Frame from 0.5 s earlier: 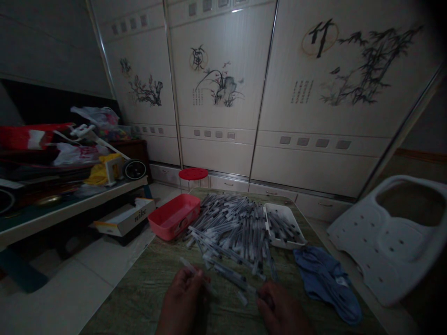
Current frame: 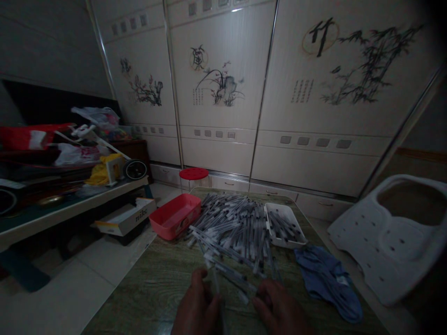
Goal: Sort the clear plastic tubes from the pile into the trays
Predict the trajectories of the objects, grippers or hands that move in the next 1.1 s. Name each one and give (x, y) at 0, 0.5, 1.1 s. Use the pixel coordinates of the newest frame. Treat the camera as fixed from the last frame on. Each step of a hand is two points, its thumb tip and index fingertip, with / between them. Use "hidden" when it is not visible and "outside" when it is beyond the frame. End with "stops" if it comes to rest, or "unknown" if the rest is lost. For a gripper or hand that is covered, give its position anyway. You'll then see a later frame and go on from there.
left hand: (221, 293)/(213, 274) (229, 312)/(236, 317) (228, 309)/(238, 306)
right hand: (259, 299)/(258, 305) (262, 303)/(259, 306) (262, 289)/(258, 292)

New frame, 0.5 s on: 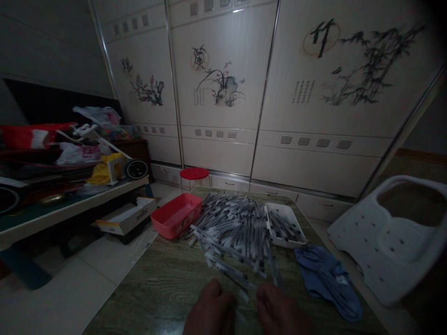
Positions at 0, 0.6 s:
left hand: (229, 310)/(237, 315) (228, 307)/(238, 304)
right hand: (263, 301)/(259, 304) (262, 287)/(258, 291)

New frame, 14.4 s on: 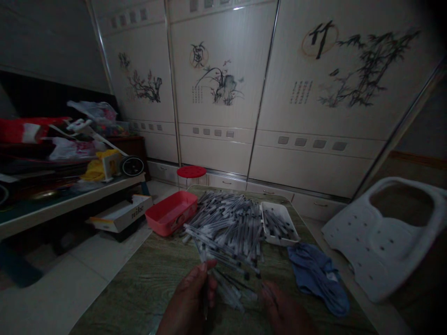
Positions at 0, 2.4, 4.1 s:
clear plastic pen tube: (205, 284) (224, 279) (226, 280)
left hand: (209, 264)/(215, 263) (225, 273)/(228, 280) unknown

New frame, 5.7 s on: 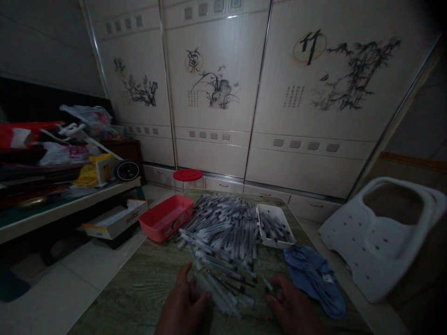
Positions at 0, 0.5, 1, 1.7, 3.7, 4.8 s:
left hand: (211, 290)/(195, 266) (212, 314)/(221, 312) (212, 317)/(219, 312) (201, 302)/(216, 277) (204, 277)/(209, 287) (201, 270)/(202, 276)
right hand: (270, 298)/(269, 291) (268, 287)/(265, 292) (242, 277)/(240, 284) (246, 288)/(242, 291) unknown

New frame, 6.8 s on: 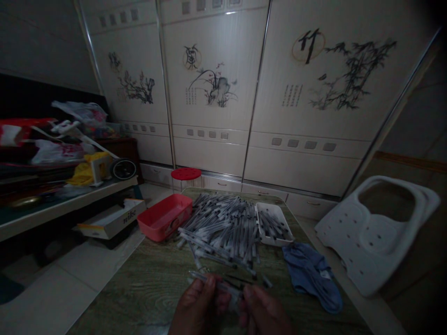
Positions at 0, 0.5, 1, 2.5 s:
right hand: (245, 284)/(241, 304) (244, 286)/(241, 300) (243, 290)/(242, 303) (262, 283)/(259, 281)

